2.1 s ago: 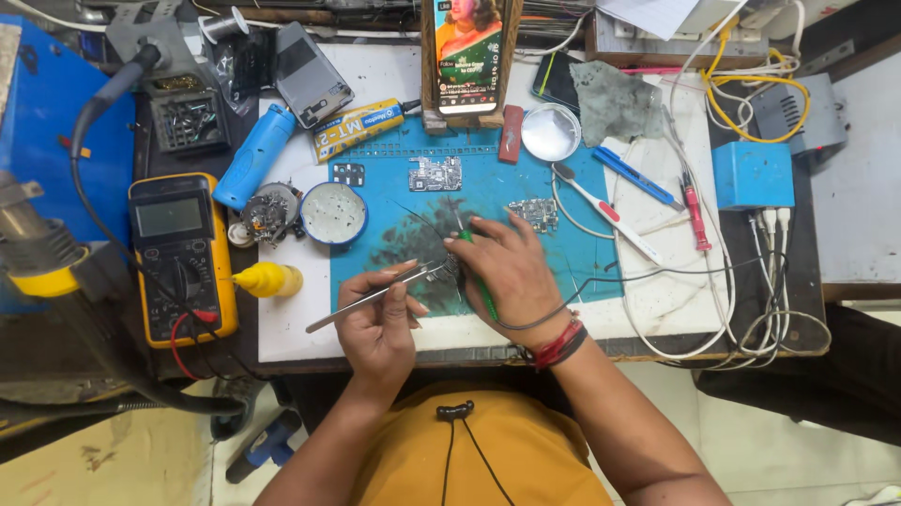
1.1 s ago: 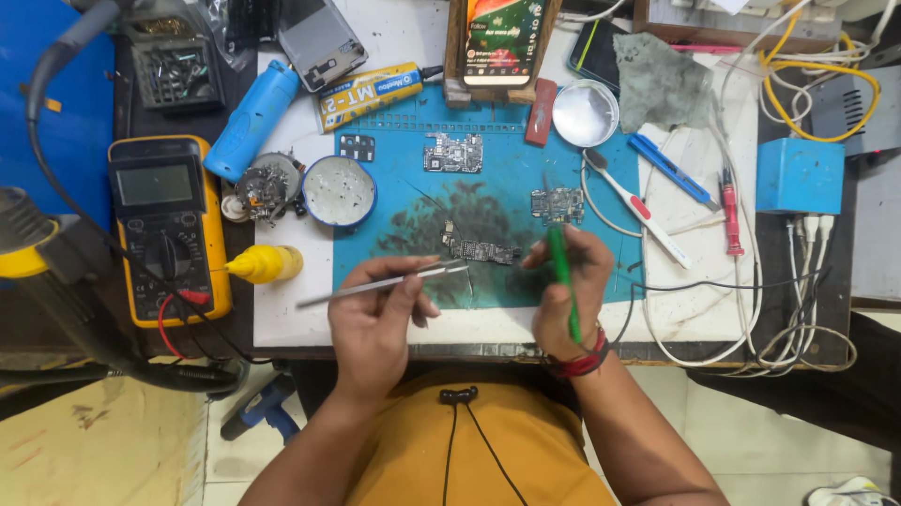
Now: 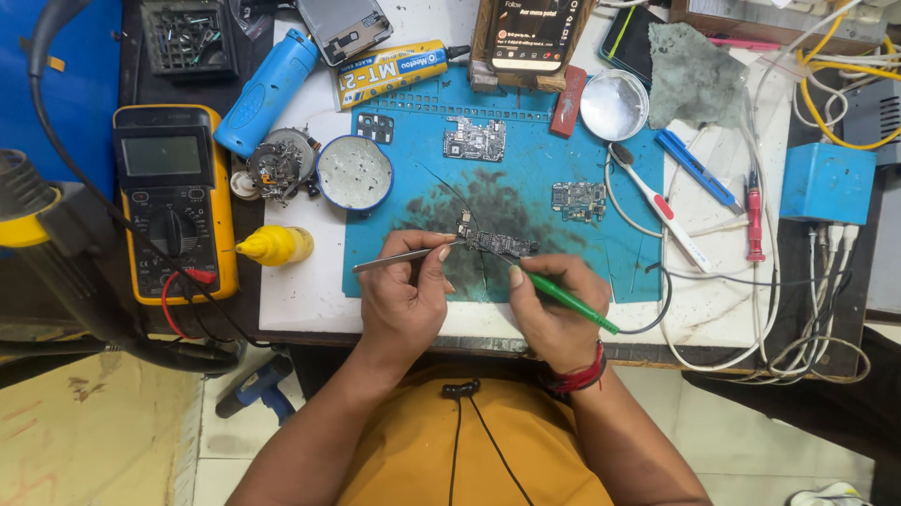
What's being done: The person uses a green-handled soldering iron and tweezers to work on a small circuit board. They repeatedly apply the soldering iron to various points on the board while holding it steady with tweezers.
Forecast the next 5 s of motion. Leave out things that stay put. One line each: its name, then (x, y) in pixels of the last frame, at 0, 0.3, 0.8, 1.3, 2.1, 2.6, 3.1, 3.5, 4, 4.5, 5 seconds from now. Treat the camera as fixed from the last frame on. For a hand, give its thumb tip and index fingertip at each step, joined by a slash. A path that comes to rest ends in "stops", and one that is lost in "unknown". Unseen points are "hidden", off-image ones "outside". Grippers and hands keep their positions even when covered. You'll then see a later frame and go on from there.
green-handled soldering iron: (559, 294) (553, 292) (550, 294) (552, 297) (557, 293) (541, 299) (540, 302) (541, 303) (556, 295) (556, 300) (549, 299)
metal tweezers: (408, 256) (409, 259) (408, 258) (409, 259) (402, 263) (347, 253) (347, 257) (341, 264) (392, 274) (410, 262) (406, 262)
left hand: (445, 246)/(444, 239) (446, 249)/(445, 242) (444, 248)/(442, 240) (443, 248)/(442, 241) (441, 251)/(438, 242) (369, 225)/(355, 204) (367, 226)/(357, 207) (362, 228)/(356, 209) (430, 254)/(430, 242) (448, 251)/(444, 243) (445, 250)/(443, 241)
right hand: (516, 269)/(530, 262) (511, 269)/(524, 264) (508, 271)/(520, 266) (508, 271)/(519, 267) (521, 264)/(525, 247) (502, 274)/(507, 253) (500, 277)/(505, 257) (499, 277)/(504, 257) (523, 271)/(533, 258) (513, 273)/(525, 268) (506, 274)/(519, 270)

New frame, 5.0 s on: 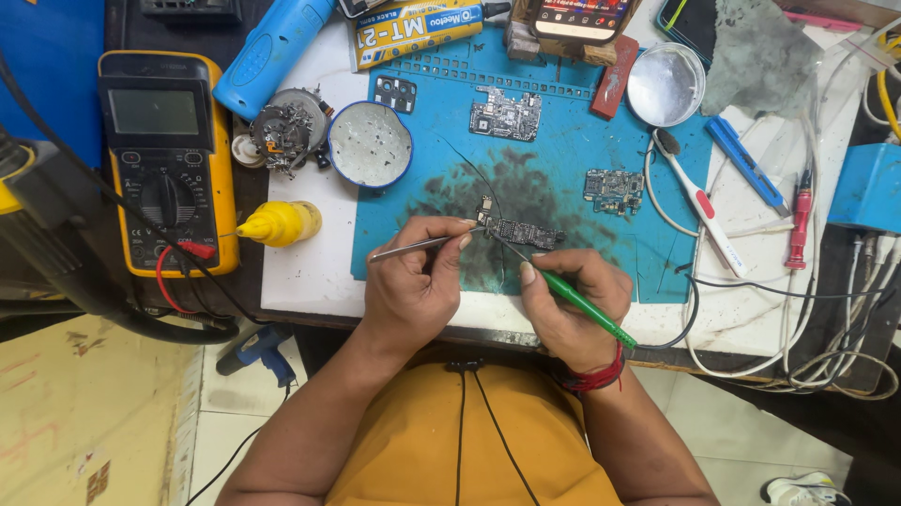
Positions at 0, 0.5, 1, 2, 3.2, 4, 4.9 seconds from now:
green-handled soldering iron: (573, 297) (572, 296) (572, 296) (542, 294) (606, 291) (597, 291) (598, 289)
metal tweezers: (421, 246) (423, 244) (425, 242) (391, 245) (440, 245) (443, 247) (449, 246)
left hand: (464, 236)/(462, 226) (465, 235)/(462, 226) (463, 236)/(460, 227) (433, 236)/(423, 224) (483, 238)/(487, 226) stops
right hand: (528, 265)/(543, 263) (528, 266)/(540, 263) (528, 267)/(540, 264) (493, 262)/(532, 221) (576, 259)/(584, 237) (555, 262)/(568, 258) (557, 260)/(569, 258)

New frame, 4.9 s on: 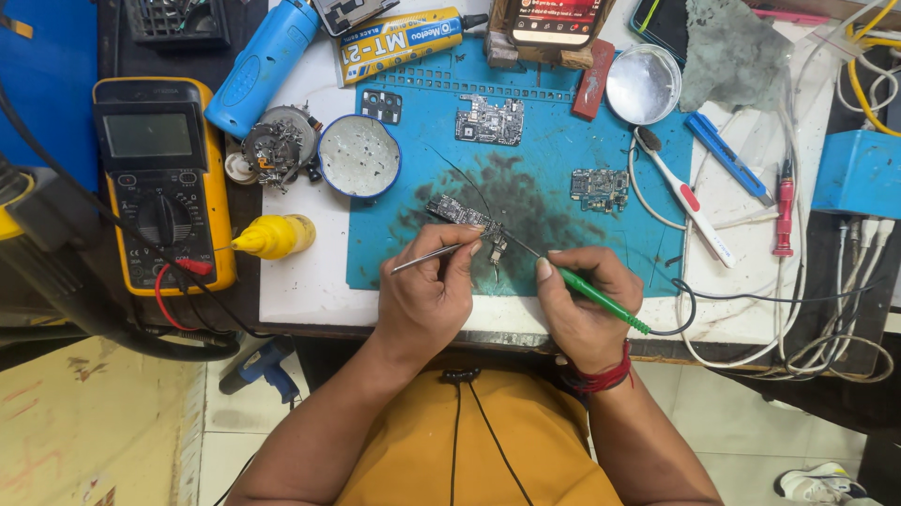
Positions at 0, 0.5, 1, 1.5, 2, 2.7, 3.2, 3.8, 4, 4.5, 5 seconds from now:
green-handled soldering iron: (587, 290) (587, 290) (586, 292) (587, 292) (588, 290) (522, 301) (530, 288) (571, 262) (577, 309) (564, 313) (563, 313)
metal tweezers: (436, 253) (436, 255) (436, 255) (436, 254) (437, 255) (400, 257) (386, 267) (412, 247) (424, 247) stops
long narrow circuit board: (467, 218) (467, 218) (467, 218) (467, 218) (467, 218) (466, 221) (511, 223) (515, 226) stops
left hand: (474, 242)/(470, 233) (474, 242)/(470, 234) (473, 244)/(469, 234) (474, 243)/(470, 234) (475, 244)/(471, 235) (443, 249)/(431, 235) (423, 258)/(408, 246) (457, 239)/(451, 229) (466, 239)/(464, 232) stops
right hand: (545, 263)/(557, 260) (546, 262)/(558, 258) (545, 263)/(558, 259) (546, 265)/(557, 261) (548, 263)/(559, 259) (510, 281)/(496, 254) (512, 280)/(499, 237) (548, 258)/(570, 220) (544, 279)/(557, 263) (528, 282)/(541, 279) (527, 284)/(539, 279)

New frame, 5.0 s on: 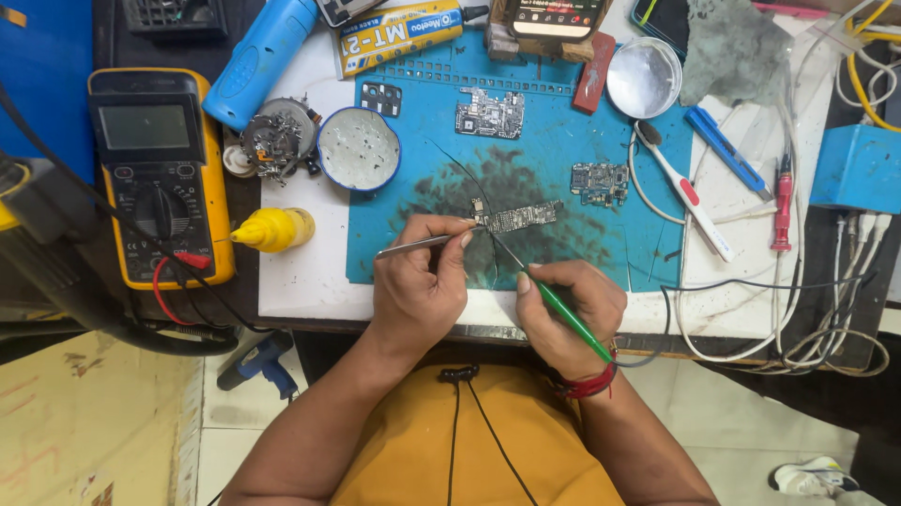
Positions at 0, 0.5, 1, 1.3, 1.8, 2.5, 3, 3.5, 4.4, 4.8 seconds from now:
green-handled soldering iron: (562, 308) (561, 309) (559, 311) (729, 280) (540, 281) (571, 310) (565, 305) stops
long narrow circuit board: (520, 216) (520, 216) (520, 216) (520, 216) (512, 208) (507, 201) stops
right hand: (526, 279)/(538, 275) (525, 277)/(537, 271) (528, 280)/(538, 275) (723, 263)/(698, 219) (528, 263)/(520, 228) (532, 277)/(546, 273) (527, 274)/(540, 272) stops

